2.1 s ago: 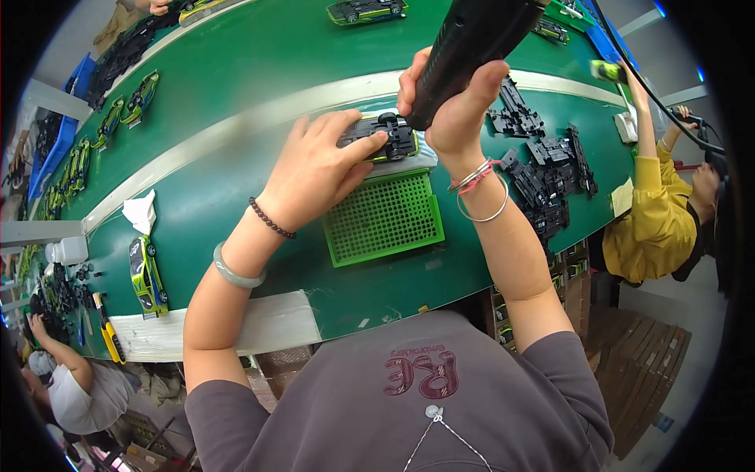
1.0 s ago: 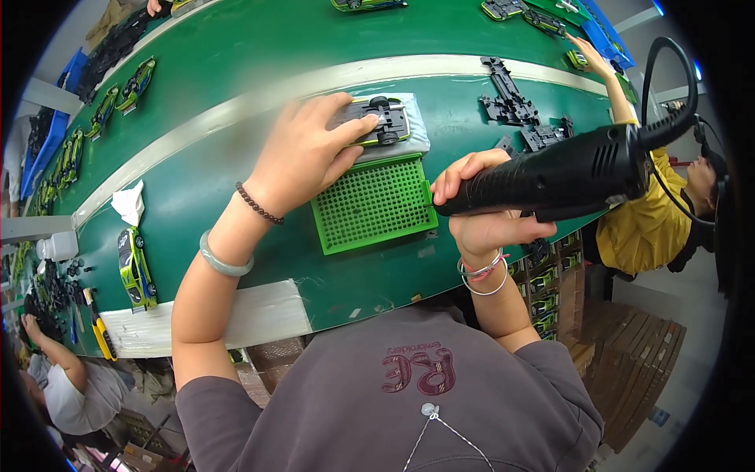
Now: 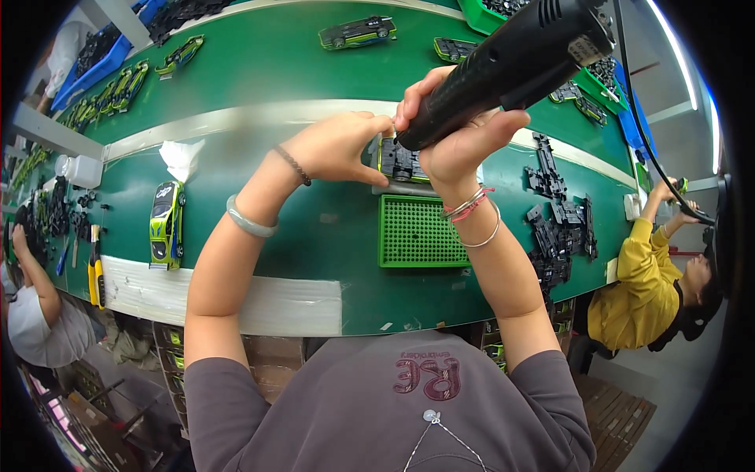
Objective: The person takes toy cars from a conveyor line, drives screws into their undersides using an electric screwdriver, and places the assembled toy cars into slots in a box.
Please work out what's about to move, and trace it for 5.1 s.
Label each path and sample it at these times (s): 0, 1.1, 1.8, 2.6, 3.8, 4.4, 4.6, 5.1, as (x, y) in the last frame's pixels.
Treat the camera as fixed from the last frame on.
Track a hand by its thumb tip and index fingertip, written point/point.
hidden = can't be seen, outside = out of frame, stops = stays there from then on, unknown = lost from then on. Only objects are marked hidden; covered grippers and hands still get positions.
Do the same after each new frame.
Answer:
black electric screwdriver: (501, 68) (583, 114) (581, 121) (485, 68) (440, 64) (616, 145) (564, 214) (558, 213)
green and black toy car: (415, 160) (427, 166) (427, 166) (407, 164) (415, 165) (397, 130) (313, 46) (401, 66)
left hand: (381, 178)/(387, 134) (418, 154)/(405, 142) (428, 157)/(403, 142) (379, 182)/(385, 137) (381, 188)/(378, 143) (365, 132)/(371, 87) (308, 52)/(308, 19) (418, 77)/(415, 54)
right hand: (543, 131)/(419, 90) (612, 199)/(506, 86) (608, 207)/(502, 92) (516, 130)/(406, 98) (474, 95)/(387, 95) (616, 213)/(519, 117) (571, 252)/(523, 199) (561, 250)/(514, 204)

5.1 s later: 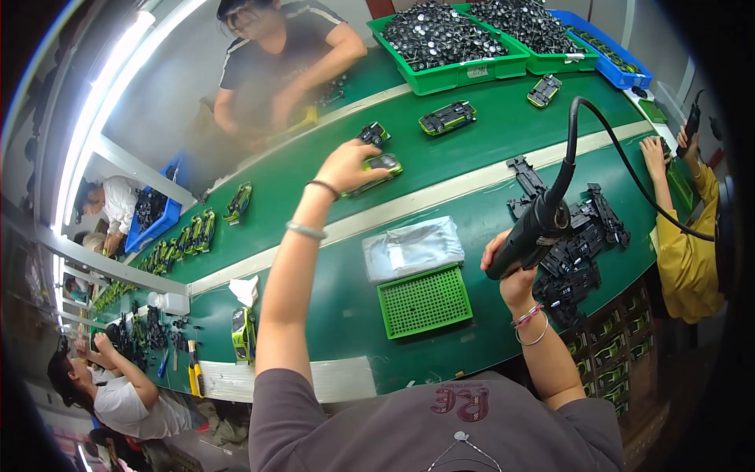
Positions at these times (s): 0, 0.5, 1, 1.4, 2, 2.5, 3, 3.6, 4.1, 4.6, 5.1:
black electric screwdriver: (528, 236) (533, 225) (521, 204) (512, 202) (520, 231) (518, 243) (526, 228) (530, 226) (528, 225) (527, 224) (520, 220)
green and black toy car: (368, 173) (275, 224) (235, 423) (315, 460) (305, 446) hidden hidden hidden hidden hidden hidden
green and black toy car: hidden (301, 165) (301, 165) (301, 165) (301, 165) (316, 166) (348, 193) (414, 246) stops
left hand: (384, 175)/(377, 155) (278, 233)/(281, 215) (249, 431)/(232, 423) (310, 459)/(310, 461) (234, 395)/(237, 399) (313, 181)/(310, 154) (345, 211)/(335, 169) (405, 266)/(408, 228) (420, 259)/(430, 236) (421, 257)/(429, 238) (423, 233)/(410, 223)
right hand: (533, 274)/(491, 247) (537, 259)/(501, 233) (532, 225)/(496, 205) (523, 222)/(491, 204) (522, 265)/(495, 235) (519, 280)/(492, 250) (525, 263)/(487, 243) (526, 271)/(488, 243) (522, 271)/(487, 246) (521, 270)/(490, 246) (513, 266)/(490, 244)

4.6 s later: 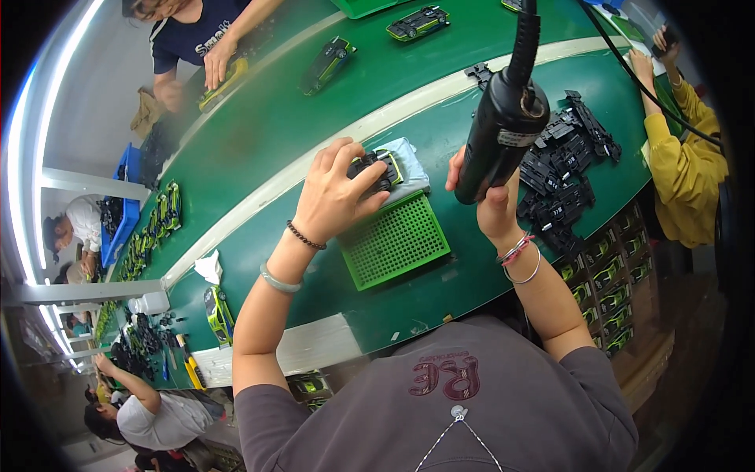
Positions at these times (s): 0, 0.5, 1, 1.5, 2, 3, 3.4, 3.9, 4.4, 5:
black electric screwdriver: (501, 136) (492, 132) (487, 122) (529, 134) (440, 135) (423, 132) (461, 68) (400, 74) (381, 83) (453, 147)
left hand: (380, 192)/(385, 168) (377, 163)/(361, 155) (376, 165)/(366, 156) (365, 202)/(365, 175) stops
right hand: (502, 195)/(459, 167) (491, 190)/(458, 165) (481, 184)/(457, 156) (544, 208)/(464, 162) (474, 202)/(390, 171) (435, 202)/(381, 177) (550, 134)/(398, 100) (431, 106)/(371, 113) (402, 99)/(364, 117) (495, 208)/(401, 174)

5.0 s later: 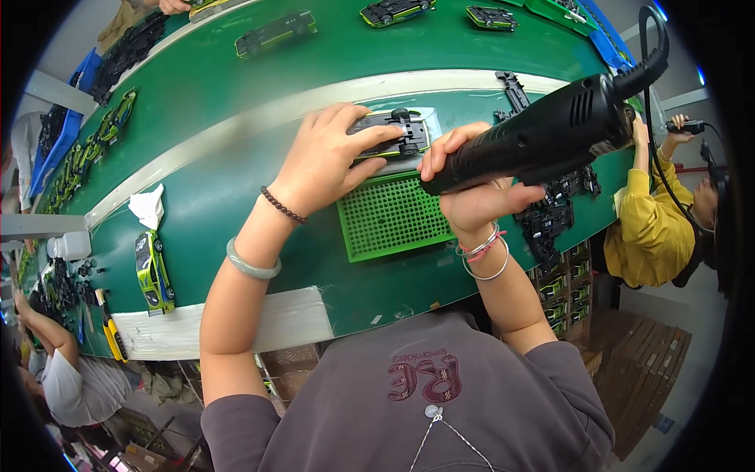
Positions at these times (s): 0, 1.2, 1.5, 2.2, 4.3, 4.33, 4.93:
black electric screwdriver: (528, 139) (423, 22) (368, 22) (332, 20) (540, 154) (537, 151) (534, 127)
green and black toy car: (387, 136) (360, 141) (363, 140) (373, 136) (257, 76) (222, 90) (208, 411)
left hand: (378, 160)/(398, 131) (327, 169)/(326, 118) (330, 169)/(332, 115) (337, 173)/(327, 126) (265, 90)/(273, 61) (226, 103)/(231, 73) (212, 410)/(206, 415)
right hand: (556, 207)/(449, 144) (506, 92)/(328, 65) (411, 76)/(309, 82) (363, 65)/(303, 84) (551, 200)/(487, 155) (549, 197)/(488, 152) (554, 156)/(490, 119)

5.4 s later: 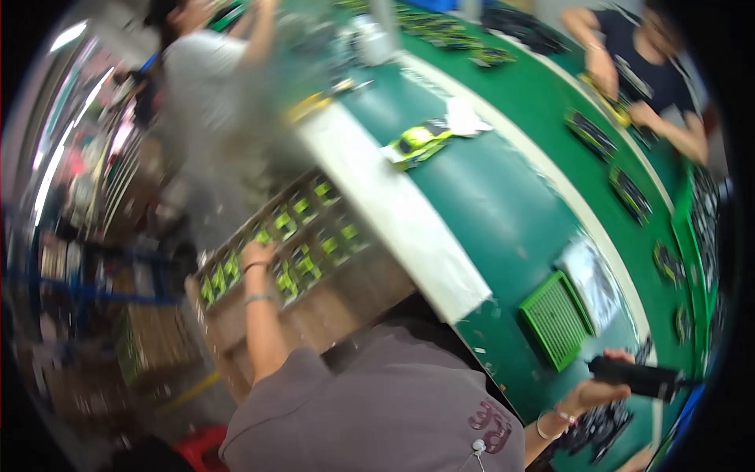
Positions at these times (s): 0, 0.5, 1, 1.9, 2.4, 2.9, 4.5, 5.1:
black electric screwdriver: (635, 378) (628, 377) (629, 376) (643, 371) (634, 356) (640, 342) (663, 360) (633, 360)
green and black toy car: (630, 195) (630, 195) (635, 210) (598, 281) stops
left hand: (273, 241)/(261, 247) (554, 164)/(561, 149) (621, 213)/(632, 198) (575, 282)/(596, 270) unknown
right hand: (626, 396)/(622, 351) (610, 400)/(608, 353) (612, 402)/(610, 349) (619, 412)/(617, 329) (613, 392)/(605, 318) (620, 373)/(603, 310) (641, 403)/(641, 316) (613, 400)/(606, 324)

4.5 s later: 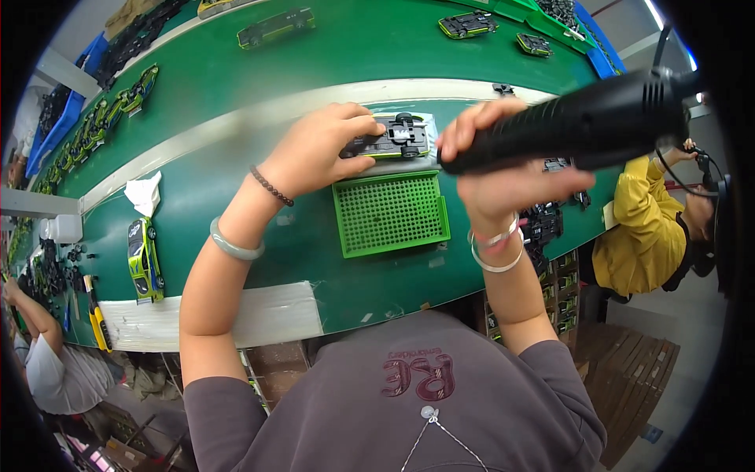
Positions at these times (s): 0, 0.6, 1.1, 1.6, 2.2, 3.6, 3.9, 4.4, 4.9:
black electric screwdriver: (560, 127) (520, 159) (511, 153) (407, 22) (357, 31) (532, 157) (529, 154) (523, 149) (522, 128)
green and black toy car: (385, 137) (384, 137) (378, 137) (352, 141) (360, 140) (296, 59) (387, 49) (175, 104) (164, 405)
left hand: (367, 162)/(380, 130) (366, 161)/(381, 129) (359, 162)/(374, 112) (329, 164)/(338, 114) (331, 167)/(325, 122) (315, 58)/(309, 35) (396, 56)/(393, 40) (177, 123)/(181, 93) (179, 410)/(160, 403)
right hand: (585, 194)/(475, 115) (545, 221)/(447, 160) (532, 217)/(436, 159) (454, 91)/(329, 72) (375, 52)/(315, 95) (544, 201)/(487, 156) unknown

